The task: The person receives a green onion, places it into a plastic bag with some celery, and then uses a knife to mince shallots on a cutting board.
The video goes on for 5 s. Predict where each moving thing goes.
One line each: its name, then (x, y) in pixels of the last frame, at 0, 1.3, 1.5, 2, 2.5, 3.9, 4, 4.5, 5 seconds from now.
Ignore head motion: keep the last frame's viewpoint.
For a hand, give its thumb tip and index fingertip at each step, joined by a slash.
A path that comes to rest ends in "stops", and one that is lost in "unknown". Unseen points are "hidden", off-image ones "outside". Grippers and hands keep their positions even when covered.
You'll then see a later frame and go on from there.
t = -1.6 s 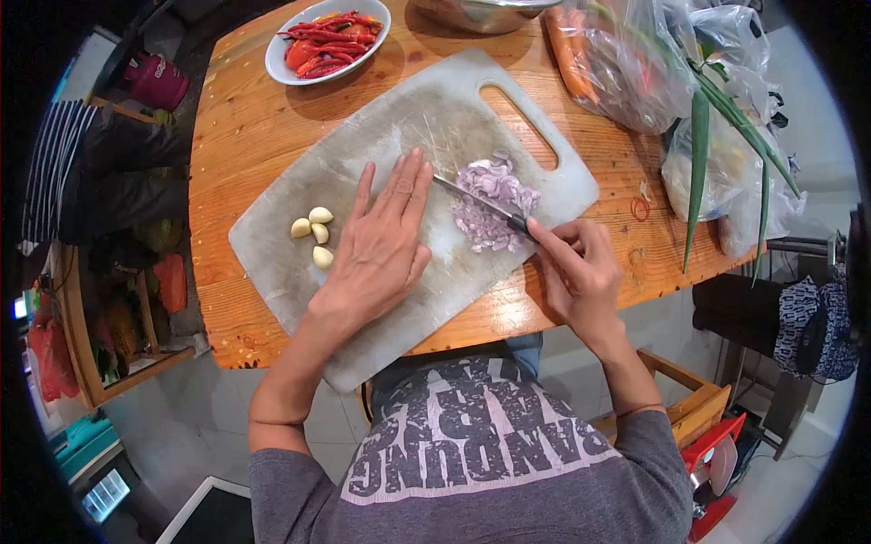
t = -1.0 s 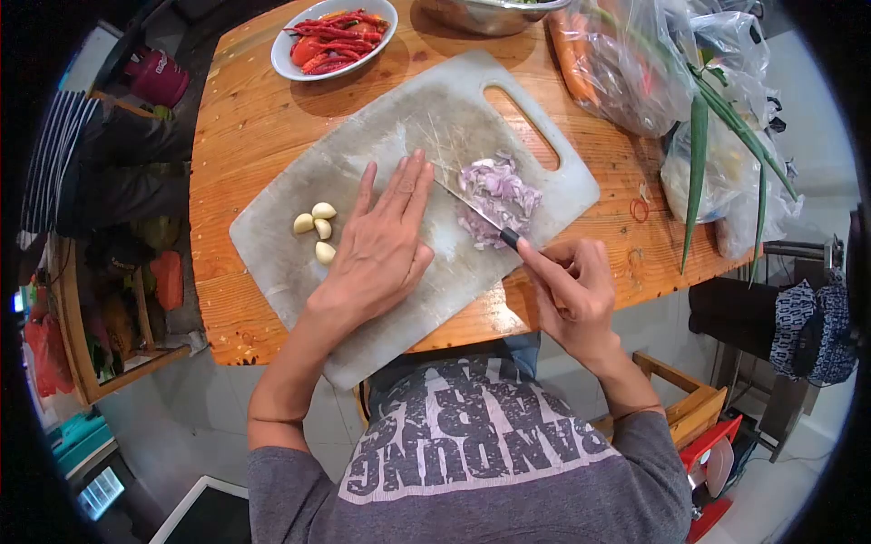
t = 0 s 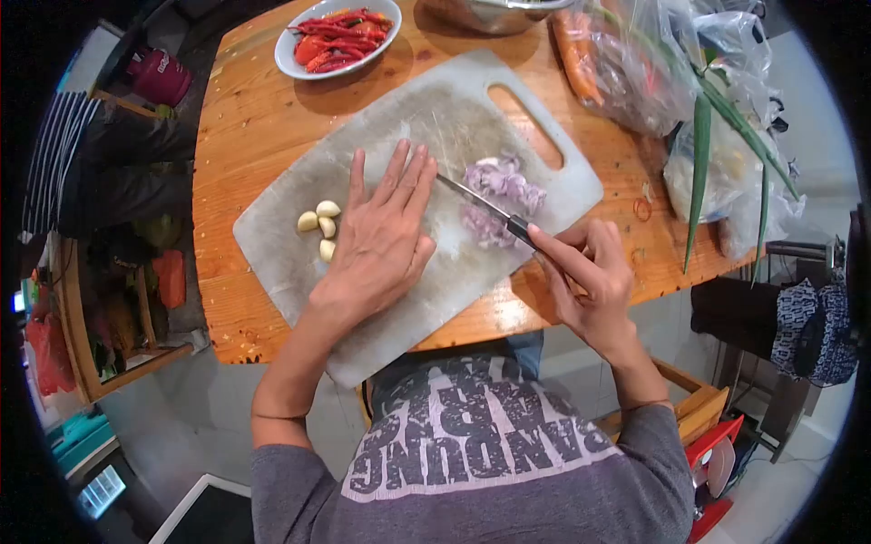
black-handled kitchen knife: (501, 215) (505, 243) (506, 243) (516, 241) (506, 245) (519, 214) (523, 217) (531, 237) (529, 224)
left hand: (420, 236)/(427, 161) (409, 244)/(440, 165) (412, 248)/(444, 169) (418, 253)/(453, 174) (412, 251)/(448, 173) (409, 247)/(441, 181) (408, 245)/(441, 179) (415, 252)/(453, 194) (414, 245)/(449, 192)
right hand: (546, 254)/(534, 220) (532, 289)/(527, 260) (536, 289)/(531, 260) (546, 285)/(545, 254) (541, 288)/(538, 257) (567, 248)/(558, 218) (567, 243)/(558, 214) (573, 266)/(568, 237) (575, 249)/(565, 220)

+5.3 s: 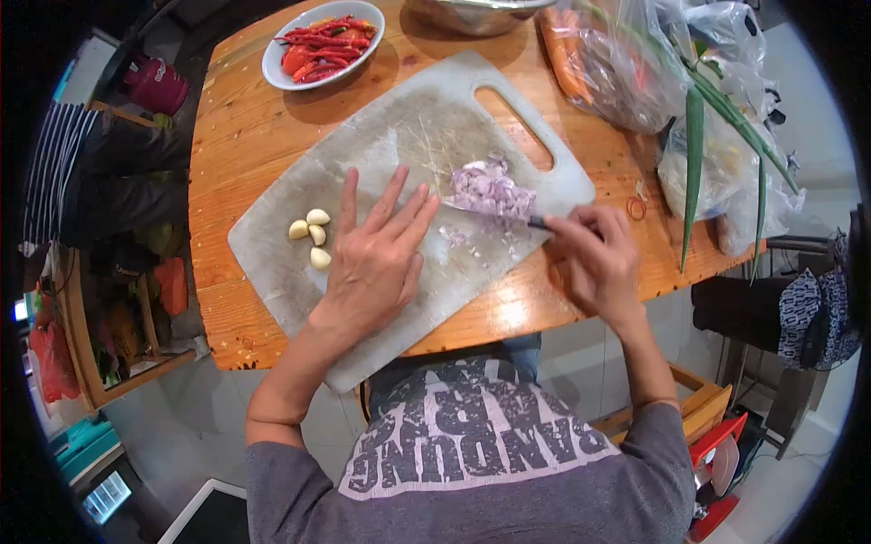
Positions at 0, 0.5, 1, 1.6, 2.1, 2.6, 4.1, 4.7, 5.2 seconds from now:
black-handled kitchen knife: (517, 216) (512, 203) (509, 195) (508, 191) (504, 204) (502, 222) (506, 242) (538, 171) (518, 205)
right hand: (566, 245)/(552, 213) (568, 236)/(550, 207) (567, 221)/(548, 194) (563, 214)/(542, 188) (559, 245)/(538, 211) (548, 265)/(530, 232) (542, 278)/(537, 248) (572, 214)/(568, 184) (558, 246)/(547, 213)

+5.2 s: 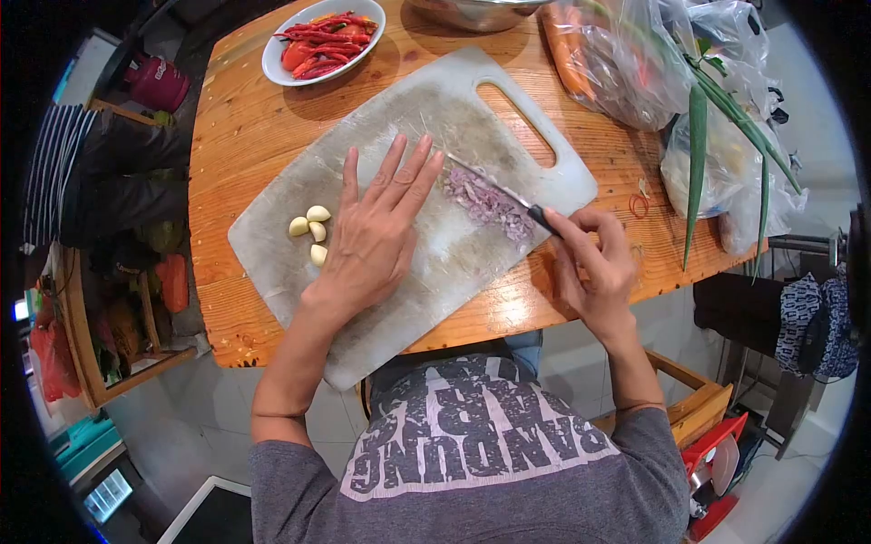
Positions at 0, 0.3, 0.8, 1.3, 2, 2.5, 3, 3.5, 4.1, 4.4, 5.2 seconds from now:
black-handled kitchen knife: (520, 201) (530, 168) (531, 241) (523, 232) (514, 202) (502, 205) (489, 196) (498, 176) (504, 189) (473, 151) (500, 139)
pile of chopped shallots: (489, 201) (491, 201) (491, 201) (491, 199) (484, 193) (469, 187) (458, 184) (463, 190) (455, 187) (465, 195) (465, 195)
white plastic cutting board: (411, 215) (411, 215) (411, 215) (411, 215) (414, 201) (396, 195) stops
left hand: (393, 224)/(439, 154) (388, 220)/(426, 147) (374, 208)/(404, 137) (373, 208)/(405, 142) (440, 329)/(454, 237) (444, 304)/(442, 294) (499, 269)/(489, 275) (427, 224)/(436, 229) (384, 234)/(386, 220) (373, 233)/(378, 209) (374, 234)/(379, 174)
right hand: (560, 243)/(550, 210) (572, 216)/(565, 184) (584, 260)/(569, 233) (574, 251)/(556, 223) (566, 199)/(547, 182) (546, 195)/(526, 178) (540, 192)/(521, 174) (552, 177)/(534, 157) (556, 176)/(535, 162) (532, 144)/(509, 126) (551, 150)/(535, 128)

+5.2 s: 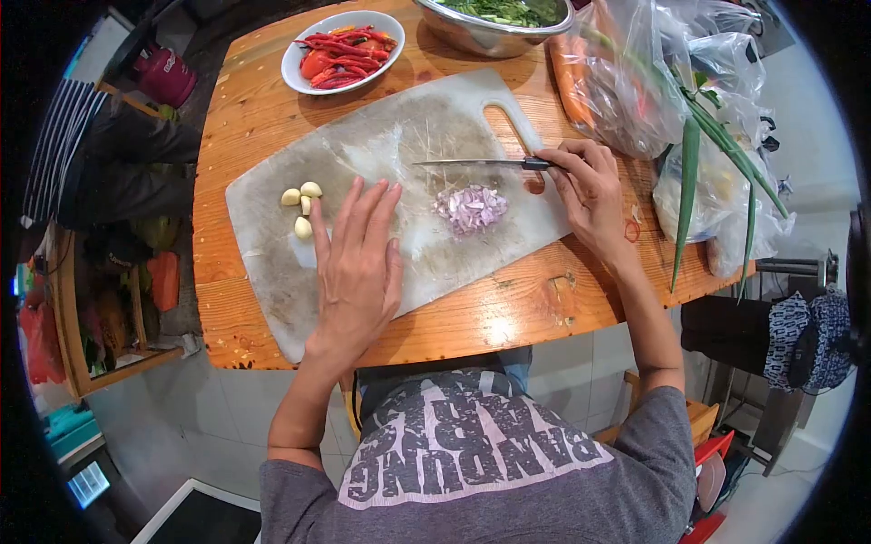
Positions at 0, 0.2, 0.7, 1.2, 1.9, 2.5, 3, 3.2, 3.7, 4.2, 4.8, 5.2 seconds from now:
black-handled kitchen knife: (506, 162) (501, 167) (523, 177) (518, 196) (547, 191) (532, 212) (525, 214) (517, 213) (510, 210) (509, 215) (503, 218) (511, 203)
white plastic cutting board: (396, 208) (396, 208) (396, 208) (398, 209) (409, 214) (414, 221) stops
left hand: (383, 244)/(393, 187) (358, 242)/(360, 185) (297, 240)/(285, 195) (264, 273)/(248, 235) (304, 286)/(256, 242) (389, 222)/(389, 159) (425, 215)/(458, 152) (430, 228)/(451, 157) (427, 235)/(439, 154) (423, 234)/(438, 154) (419, 231)/(436, 151) unknown
right hand: (552, 175)/(539, 153) (547, 178)/(531, 156) (566, 199)/(559, 176) (562, 216)/(553, 191) (580, 227)/(580, 203) (561, 248)/(563, 223) (558, 250)/(560, 219) (553, 250)/(548, 218) (554, 248)/(540, 211) (552, 257)/(539, 217) (544, 255)/(531, 219) (557, 238)/(543, 209)

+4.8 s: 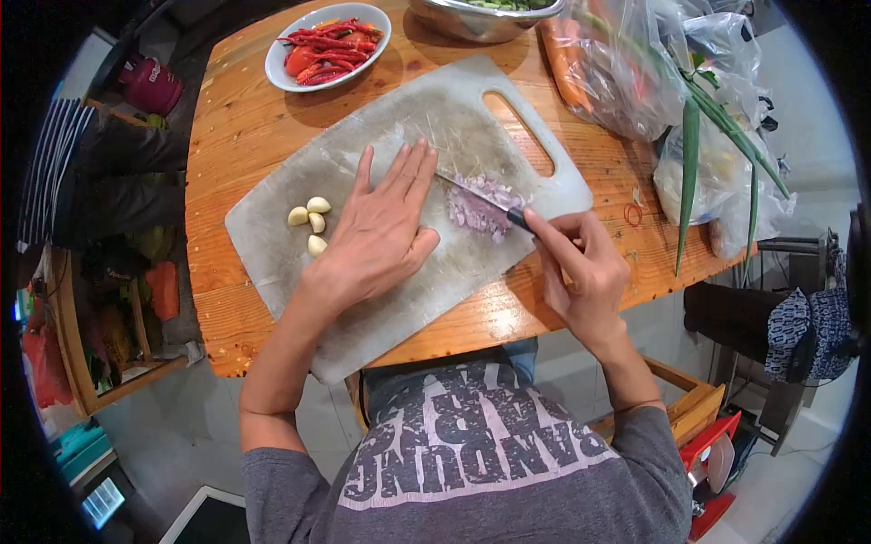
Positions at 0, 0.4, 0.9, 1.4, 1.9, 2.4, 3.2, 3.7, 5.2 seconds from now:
black-handled kitchen knife: (501, 208) (508, 192) (512, 203) (512, 213) (509, 210) (514, 180) (512, 191) (511, 179) (508, 211)
right hand: (544, 244)/(530, 208) (558, 226)/(542, 197) (559, 240)/(544, 209) (555, 246)/(541, 215) (554, 245)/(539, 216) (561, 208)/(544, 178) (560, 217)/(542, 191) (560, 205)/(540, 178) (545, 249)/(536, 218)

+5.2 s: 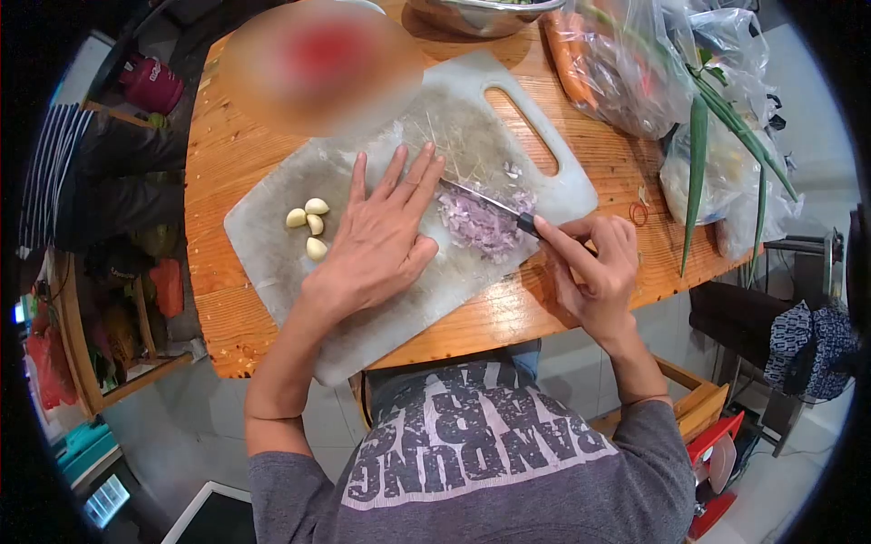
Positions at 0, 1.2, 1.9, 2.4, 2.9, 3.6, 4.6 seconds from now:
black-handled kitchen knife: (510, 212) (531, 206) (528, 211) (547, 194) (548, 186) (520, 218) (521, 219)
pile of chopped shallots: (486, 219) (486, 219) (486, 219) (486, 219) (504, 221) (485, 221) (485, 221)
left hand: (412, 239)/(436, 154) (438, 238)/(465, 158) (452, 234)/(464, 154) (457, 208)/(476, 143) (448, 185)/(486, 132) (409, 221)/(448, 158) (414, 228)/(448, 155)
right hand: (548, 251)/(539, 220) (573, 243)/(559, 215) (569, 248)/(555, 218) (589, 226)/(579, 200) (580, 223)/(576, 197) (554, 255)/(540, 227) (552, 250)/(555, 222)

